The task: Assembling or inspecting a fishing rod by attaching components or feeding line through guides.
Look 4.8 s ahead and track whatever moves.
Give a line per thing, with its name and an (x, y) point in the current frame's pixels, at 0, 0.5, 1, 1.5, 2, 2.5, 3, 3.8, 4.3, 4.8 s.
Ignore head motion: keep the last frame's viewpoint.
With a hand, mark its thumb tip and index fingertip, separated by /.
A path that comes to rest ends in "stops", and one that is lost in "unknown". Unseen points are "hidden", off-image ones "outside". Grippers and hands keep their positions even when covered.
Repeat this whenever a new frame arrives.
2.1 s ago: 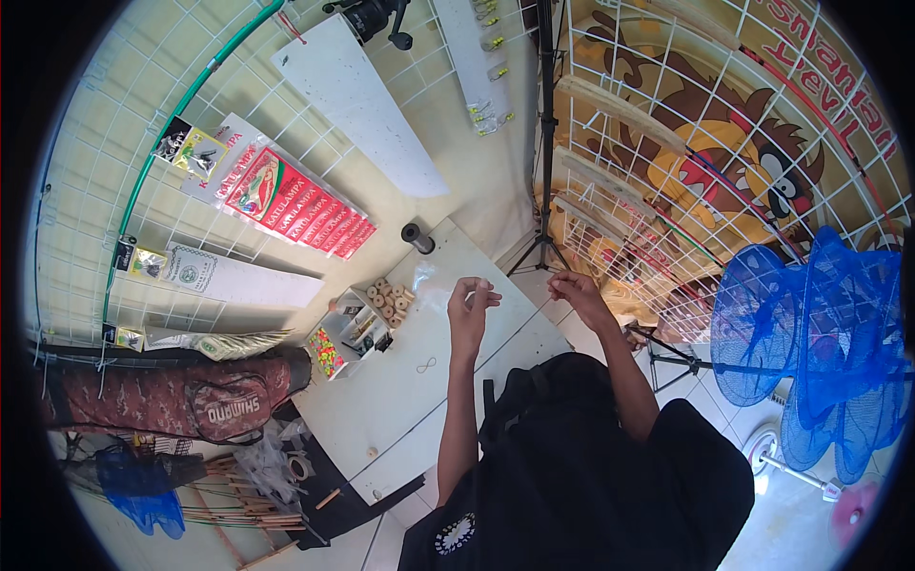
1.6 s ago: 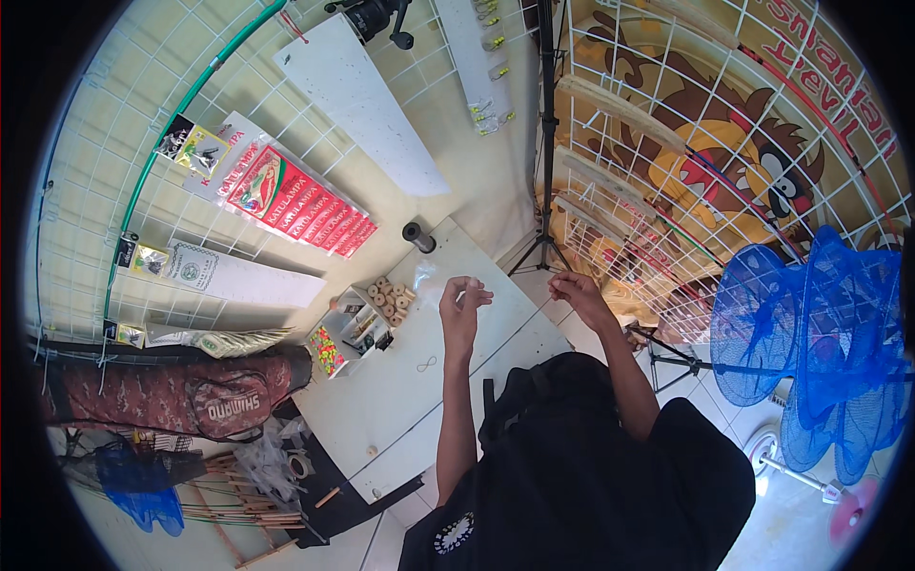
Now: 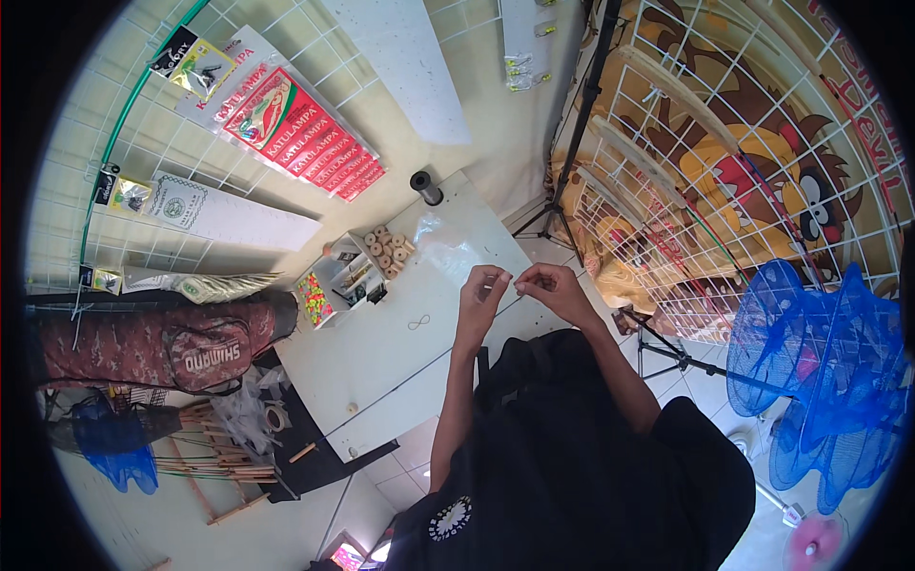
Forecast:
thin blue fishing rod with wooden handle: (425, 368) (425, 368) (425, 368) (425, 368) (425, 368) (423, 361) (424, 363) (412, 364) (385, 371) (319, 412)
fishing line with small orange float: (513, 281) (583, 258) (586, 242) (580, 248) (560, 261) (528, 286) hidden hidden hidden hidden
left hand: (506, 276)/(504, 275) (518, 307)/(508, 298) (511, 305)/(506, 302) (505, 306)/(503, 303) (509, 308)/(504, 301) (506, 302)/(502, 302) (507, 311)/(504, 302) (498, 310)/(488, 299) (450, 305)/(446, 299) (349, 406)/(336, 409)
right hand: (521, 286)/(519, 283) (583, 261)/(585, 260) (583, 245)/(586, 245) (581, 251)/(582, 251) (560, 264)/(564, 262) (529, 289)/(531, 286) (521, 299)/(517, 292) (515, 286)/(514, 283) (480, 285)/(478, 276) (480, 252)/(474, 247)

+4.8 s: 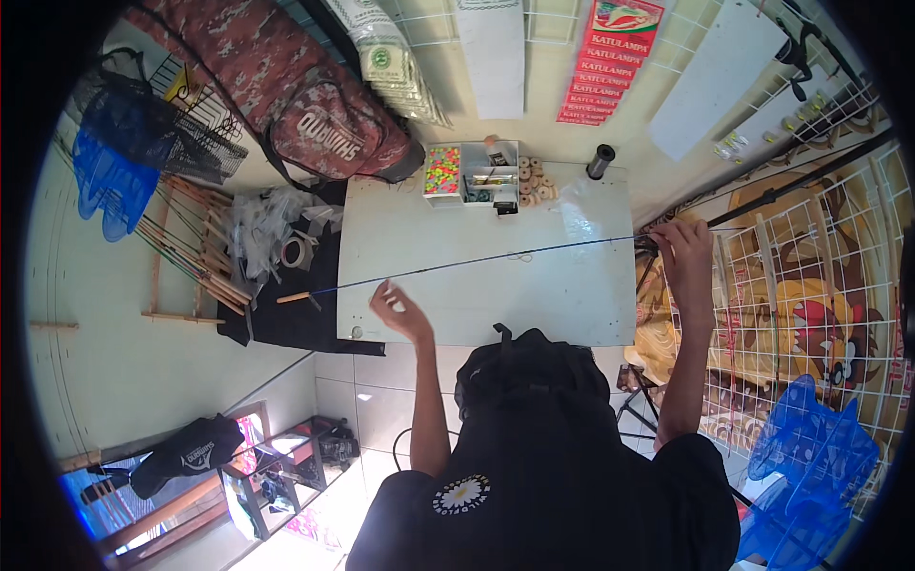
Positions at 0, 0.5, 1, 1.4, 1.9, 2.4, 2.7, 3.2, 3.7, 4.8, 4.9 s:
thin blue fishing rod with wooden handle: (465, 263) (433, 259) (452, 257) (456, 263) (441, 256) (452, 246) (450, 248) (469, 251) (503, 253) (490, 253) (490, 253)
small round wooden spool: (384, 297) (395, 296) (465, 240) (465, 240) (465, 240) (470, 237) (470, 249) (462, 242) stops
left hand: (401, 287)/(387, 282) (402, 295)/(387, 285) (431, 276)/(421, 268) (428, 279)/(424, 276) (470, 247)/(462, 227) (477, 234)/(464, 236) (467, 243)/(453, 256) (570, 310)/(572, 296) (593, 242)/(587, 238) (568, 251)/(562, 253) (569, 254)/(562, 254)
right hand: (660, 238)/(660, 232) (660, 225)/(661, 220) (660, 221)/(662, 217) (657, 232)/(658, 226) (654, 238)/(655, 230) (654, 238)/(656, 231) (647, 235)/(650, 227) (627, 239)/(632, 232) (622, 245)/(624, 225) (616, 262)/(617, 250) (618, 259)/(620, 249)

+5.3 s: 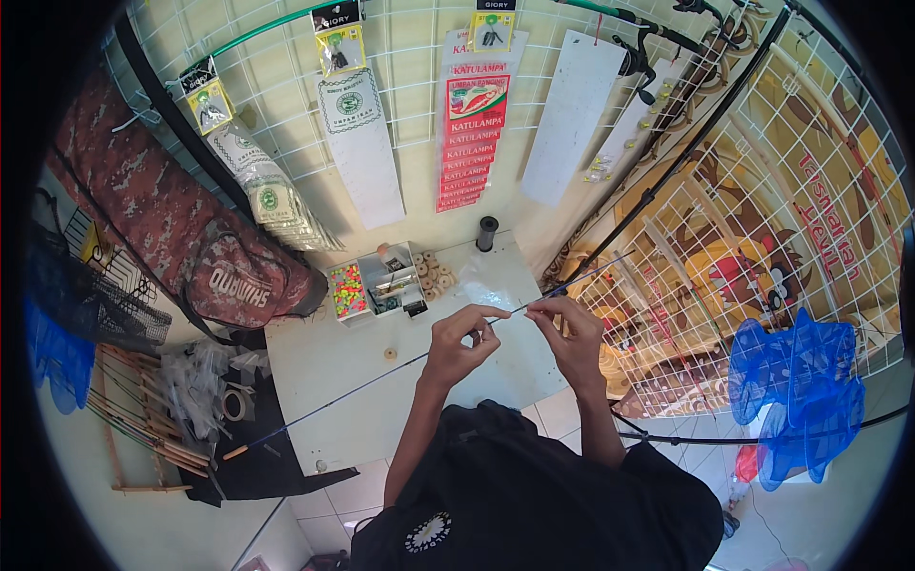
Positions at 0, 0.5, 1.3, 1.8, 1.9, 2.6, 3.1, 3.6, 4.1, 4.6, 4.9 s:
left hand: (490, 334)/(491, 330) (488, 331)/(498, 320) (494, 338)/(499, 328) (498, 339)/(495, 339) (499, 340)/(495, 340) (496, 336)/(493, 334) (489, 331)/(484, 330) (492, 325)/(493, 316) (491, 296)/(484, 291) (494, 300)/(494, 291) (492, 309)/(496, 294)

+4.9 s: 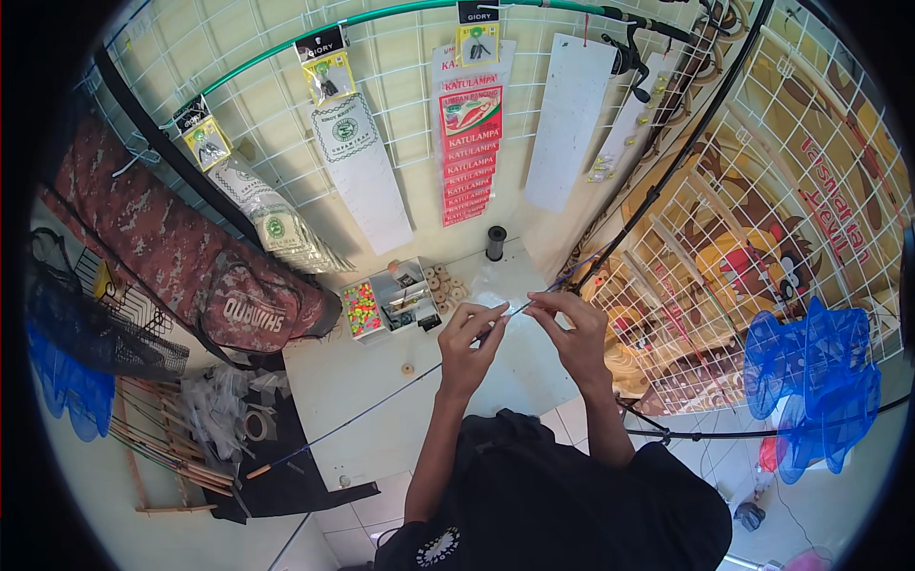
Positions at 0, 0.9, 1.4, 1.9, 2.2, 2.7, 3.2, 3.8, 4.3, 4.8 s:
left hand: (504, 321)/(506, 306) (501, 336)/(515, 321) stops

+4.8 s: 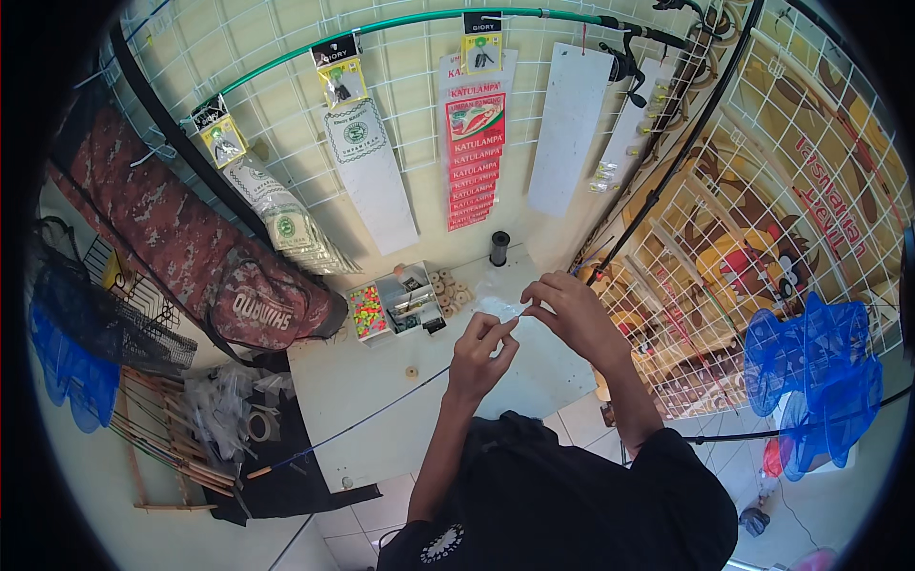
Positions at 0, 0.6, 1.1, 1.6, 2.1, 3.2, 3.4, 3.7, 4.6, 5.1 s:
thin blue fishing rod with wooden handle: (437, 374) (436, 369) (448, 374) (450, 372) (448, 380) (433, 381) (430, 384) (433, 408) (444, 407) (444, 407)
fishing line with small orange float: hidden hidden hidden hidden hidden (564, 286) (563, 283) (609, 265) hidden hidden
left hand: (508, 338)/(514, 320) (500, 332)/(511, 316) (523, 318)/(517, 300) (518, 309)/(517, 301) (525, 314)/(524, 304) (522, 309)/(508, 304) (520, 311)/(505, 305) (523, 316)/(502, 315) (483, 383)/(481, 371) (489, 424)/(484, 399)
right hand: (531, 312)/(533, 302) (528, 309)/(530, 299) (536, 307)/(537, 297) (532, 316)/(534, 299) (554, 311)/(554, 303) (532, 321)/(535, 307) (528, 320)/(528, 307) (529, 318)/(529, 309) (537, 394)/(541, 383) (575, 370)/(577, 365)

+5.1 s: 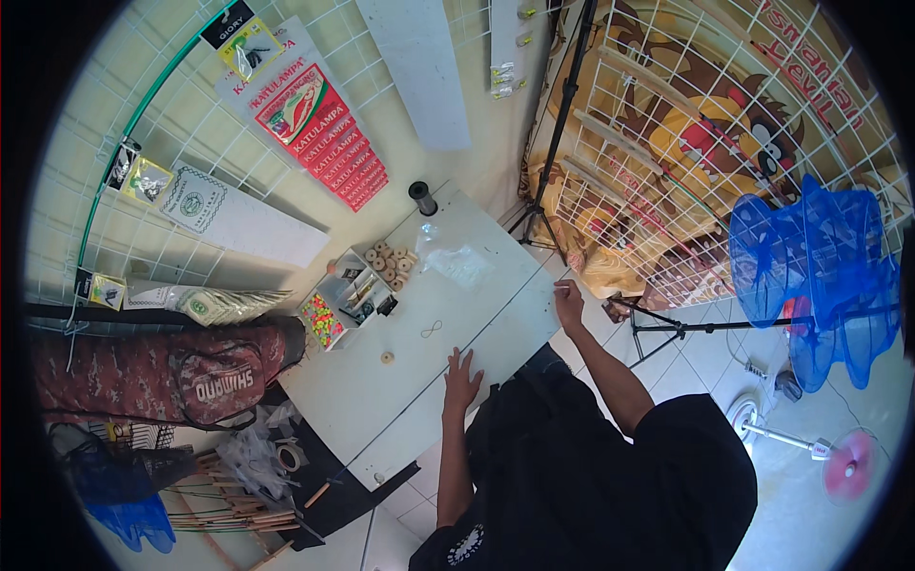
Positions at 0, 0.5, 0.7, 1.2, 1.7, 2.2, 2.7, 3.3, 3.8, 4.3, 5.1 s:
fishing line with small orange float: hidden hidden hidden hidden hidden (567, 244) (598, 208) (558, 216) (496, 280) (504, 287) (527, 269)
left hand: (483, 375)/(470, 351) (484, 378)/(468, 357) (482, 377)/(466, 359) (478, 367)/(463, 354) (503, 322)/(493, 309) (502, 311)/(496, 309) (492, 302)/(487, 305) (495, 295)/(484, 279) (514, 299)/(495, 282) (516, 296)/(503, 287) (495, 292)/(498, 291)
right hand: (552, 291)/(552, 285) (545, 256)/(542, 256) (560, 248)/(557, 248) (550, 260)/(544, 268) (550, 256)/(545, 255) (572, 240)/(567, 236) (610, 203)/(604, 197) (561, 222)/(553, 209) (510, 278)/(503, 274) (513, 290)/(508, 281) (531, 270)/(527, 263)

